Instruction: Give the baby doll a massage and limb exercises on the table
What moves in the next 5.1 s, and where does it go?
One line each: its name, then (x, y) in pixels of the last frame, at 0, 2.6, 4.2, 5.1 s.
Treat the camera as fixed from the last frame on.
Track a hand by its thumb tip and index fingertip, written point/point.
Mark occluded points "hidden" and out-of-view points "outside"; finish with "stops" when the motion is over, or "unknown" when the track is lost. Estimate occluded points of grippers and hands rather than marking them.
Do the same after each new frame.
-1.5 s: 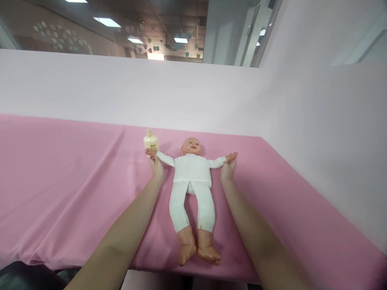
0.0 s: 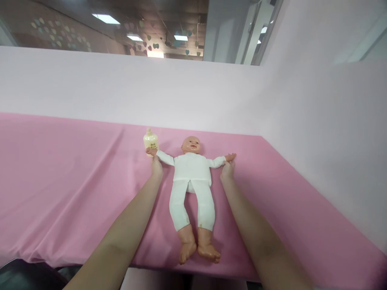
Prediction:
left hand: (156, 154)/(159, 152) (177, 156)/(178, 149) unknown

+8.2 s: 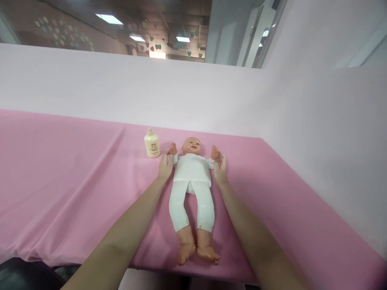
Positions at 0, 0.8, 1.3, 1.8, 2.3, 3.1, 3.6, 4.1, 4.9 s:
left hand: (172, 154)/(172, 150) (164, 152)/(164, 148) (154, 155)/(157, 152) (169, 153)/(169, 148) (182, 160)/(183, 153) (177, 147)/(177, 153) (179, 165)/(180, 156) (177, 152)/(177, 148) (173, 155)/(174, 151)
right hand: (215, 160)/(218, 151) (216, 159)/(219, 151) (224, 162)/(232, 155) (217, 159)/(223, 149) (208, 165)/(205, 153) (209, 155)/(209, 149) (212, 170)/(209, 157) (210, 159)/(213, 147) (212, 161)/(213, 151)

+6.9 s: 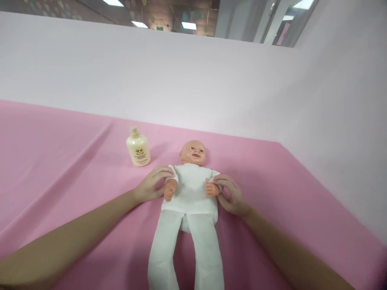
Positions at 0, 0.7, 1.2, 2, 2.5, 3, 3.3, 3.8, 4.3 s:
left hand: (169, 187)/(174, 178) (166, 172)/(164, 163) (167, 166)/(169, 159) (169, 174)/(167, 159) (170, 199)/(175, 186) (167, 173)/(167, 159) (165, 166)/(163, 153) (168, 168)/(164, 152) (170, 204)/(178, 181)
right hand: (219, 192)/(214, 183) (219, 186)/(222, 178) (224, 171)/(222, 165) (219, 182)/(224, 165) (215, 200)/(209, 194) (217, 179)/(222, 161) (220, 172)/(225, 158) (219, 174)/(224, 158) (215, 192)/(210, 177)

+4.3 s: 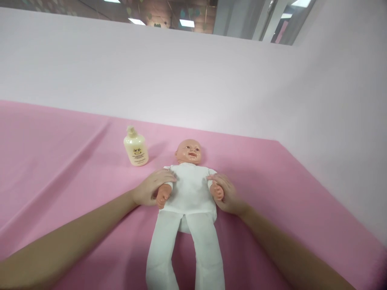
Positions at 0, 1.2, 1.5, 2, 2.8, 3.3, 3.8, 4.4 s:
left hand: (169, 203)/(176, 181) (167, 166)/(169, 159) (165, 168)/(161, 151) (169, 186)/(166, 183) (163, 164)/(165, 158) (163, 166)/(158, 150) (169, 204)/(176, 190) (165, 168)/(160, 150)
right hand: (214, 191)/(209, 176) (217, 170)/(218, 158) (216, 176)/(221, 158) (214, 191)/(210, 187) (220, 169)/(218, 158) (220, 176)/(225, 159) (209, 213)/(206, 192) (217, 177)/(220, 160)

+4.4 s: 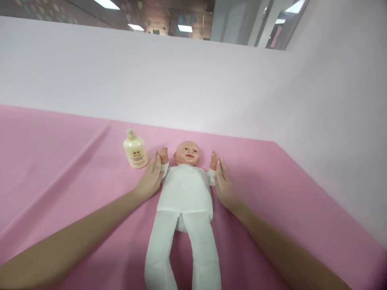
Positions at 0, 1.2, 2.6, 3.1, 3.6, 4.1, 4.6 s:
baby doll in white clothes: (184, 212) (184, 212) (184, 207) (183, 208) (184, 207) (184, 203) (185, 203)
left hand: (164, 170)/(159, 152) (170, 189)/(168, 165) (168, 169)/(167, 157) (168, 178)/(166, 166) (165, 173)/(161, 158) (169, 161)/(170, 152) (168, 161)/(163, 151)
right hand: (215, 178)/(217, 161) (207, 193)/(214, 175) (215, 169)/(217, 158) (212, 188)/(210, 172) (212, 186)/(209, 171) (213, 169)/(215, 157) (212, 169)/(218, 157)

